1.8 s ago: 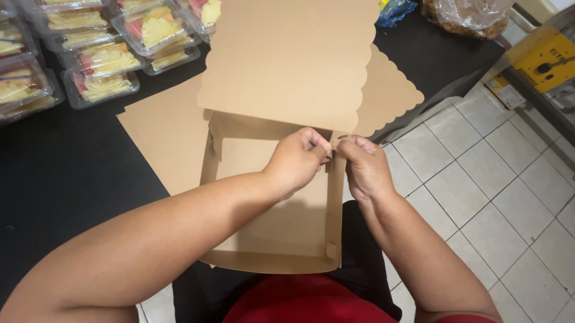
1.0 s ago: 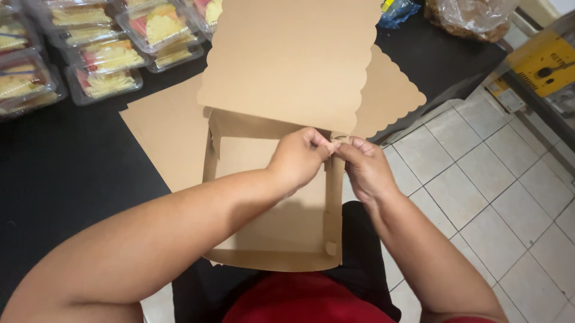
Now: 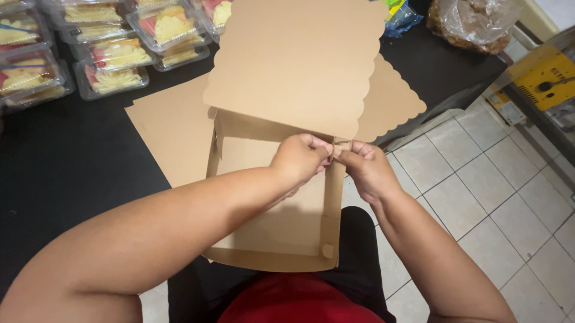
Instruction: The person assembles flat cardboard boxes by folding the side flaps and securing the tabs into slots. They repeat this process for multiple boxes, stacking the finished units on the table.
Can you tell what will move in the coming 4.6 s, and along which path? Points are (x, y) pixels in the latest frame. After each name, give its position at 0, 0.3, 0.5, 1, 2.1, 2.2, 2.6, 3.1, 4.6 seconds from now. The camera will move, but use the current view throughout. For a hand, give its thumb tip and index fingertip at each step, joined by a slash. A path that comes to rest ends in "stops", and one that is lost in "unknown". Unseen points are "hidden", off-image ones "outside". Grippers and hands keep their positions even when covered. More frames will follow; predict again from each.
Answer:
left hand: (332, 148)/(330, 151) (328, 149)/(329, 152) (327, 147)/(329, 151) (329, 149)/(324, 154) (332, 151)/(322, 157) (333, 151)/(320, 157) (328, 151)/(321, 157) (331, 155)/(323, 160) (317, 143)/(308, 135)
right hand: (337, 151)/(331, 153) (335, 151)/(332, 155) (332, 153)/(328, 157) (336, 148)/(332, 150) (334, 152)/(330, 156) (336, 150)/(334, 152) (336, 152)/(331, 157) (335, 155)/(333, 156) (330, 138)/(328, 139)

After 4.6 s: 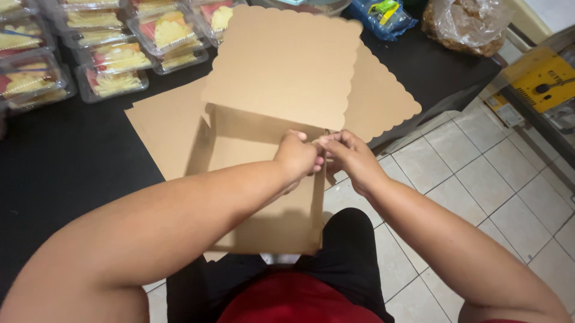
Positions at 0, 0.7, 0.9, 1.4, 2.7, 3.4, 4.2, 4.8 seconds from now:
brown cardboard box with scalloped lid: (270, 139) (304, 133) (306, 130) (299, 129) (303, 143) (306, 143) (310, 143) (301, 146)
left hand: (315, 146)/(306, 138) (229, 113)/(194, 82) (267, 165)/(235, 142) (262, 171)/(248, 152) (252, 155)/(242, 149) (254, 151)/(251, 151) (250, 153)/(251, 153) (252, 159)/(243, 156)
right hand: (327, 141)/(326, 142) (348, 103)/(352, 103) (342, 103)/(353, 95) (267, 137)/(264, 138) (268, 155)/(263, 157) (271, 151)/(269, 155) (270, 152)/(268, 158) (266, 159)/(262, 164)

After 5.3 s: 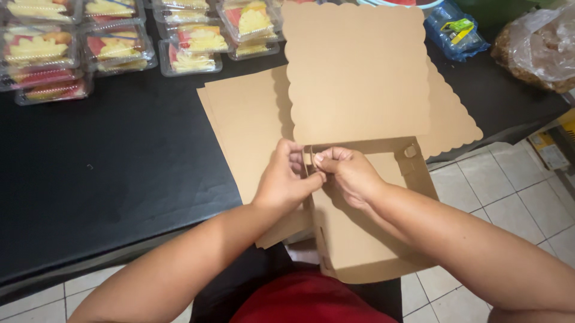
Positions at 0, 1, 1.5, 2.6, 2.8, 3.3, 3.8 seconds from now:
left hand: (321, 172)/(302, 151) (306, 165)/(298, 155) (301, 159)/(295, 153) (300, 156)/(283, 148) (298, 156)/(279, 149) (300, 155)/(282, 141) (300, 151)/(289, 139)
right hand: (318, 157)/(317, 162) (305, 157)/(303, 163) (311, 154)/(308, 161) (308, 165)/(311, 168) (306, 165)/(309, 167) (306, 166)/(309, 165) (318, 155)/(313, 156)

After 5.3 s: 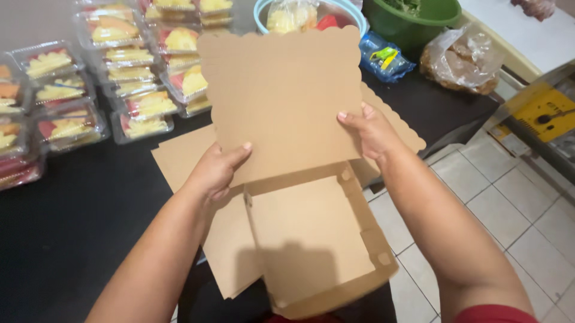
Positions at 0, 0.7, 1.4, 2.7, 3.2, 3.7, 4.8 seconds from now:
brown cardboard box with scalloped lid: (298, 175) (302, 179) (294, 178) (293, 182) (291, 191) (290, 194) (295, 188)
left hand: (250, 148)/(253, 133) (242, 123)/(247, 115) (235, 99)/(245, 96) (241, 110)/(237, 89) (225, 72)/(219, 48) (242, 71)/(235, 51) (235, 68)/(235, 70)
right hand: (342, 116)/(339, 101) (344, 100)/(328, 96) (344, 100)/(343, 106) (376, 71)/(367, 55) (374, 72)/(382, 52) (323, 76)/(317, 34) (273, 55)/(286, 49)

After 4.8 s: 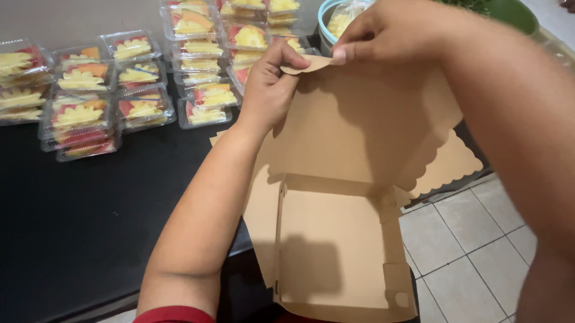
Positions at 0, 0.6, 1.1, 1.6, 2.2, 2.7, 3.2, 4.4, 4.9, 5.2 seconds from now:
brown cardboard box with scalloped lid: (341, 187) (337, 180) (338, 172) (338, 169) (382, 134) (432, 135) (345, 151) (339, 164) (339, 158) (338, 174)
left hand: (300, 66)/(300, 68) (313, 60)/(299, 48) (304, 51)/(289, 43) (293, 45)/(277, 35) (326, 164)/(316, 115) (401, 186)/(345, 110) (304, 116)/(259, 80) (378, 79)/(369, 59) (367, 61)/(371, 54) (365, 62)/(358, 55)
right hand: (340, 56)/(351, 52) (330, 70)/(336, 61) (389, 81)/(388, 59) (405, 59)/(399, 51) (520, 46)/(518, 29) (503, 67)/(507, 46) (465, 54)/(459, 42) (410, 84)/(412, 68) (418, 101)/(409, 76) (438, 74)/(442, 68)

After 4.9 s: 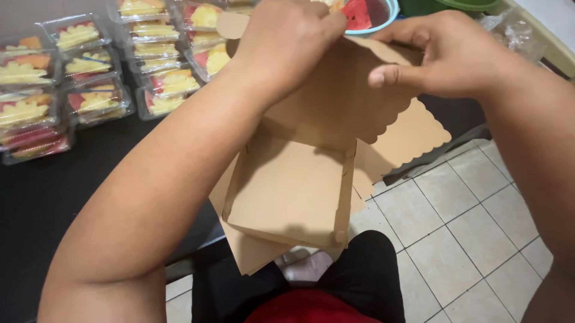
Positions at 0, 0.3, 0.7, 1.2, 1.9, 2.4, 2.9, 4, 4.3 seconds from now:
brown cardboard box with scalloped lid: (301, 144) (302, 159) (323, 142) (249, 166) (295, 166) (312, 126) (327, 114) (285, 114) (273, 102)
left hand: (321, 37)/(325, 28) (321, 38)/(313, 31) (245, 8)/(250, 2) (205, 51)/(218, 42) (202, 10)/(245, 13) (198, 45)/(246, 57) (249, 147)/(249, 123) unknown
right hand: (376, 78)/(368, 52) (397, 49)/(402, 41) (415, 53)/(383, 72) (353, 139)/(319, 139) (396, 139)/(377, 115) (405, 103)/(397, 101) (411, 97)/(399, 88) (378, 92)/(367, 74) (347, 164)/(341, 107)

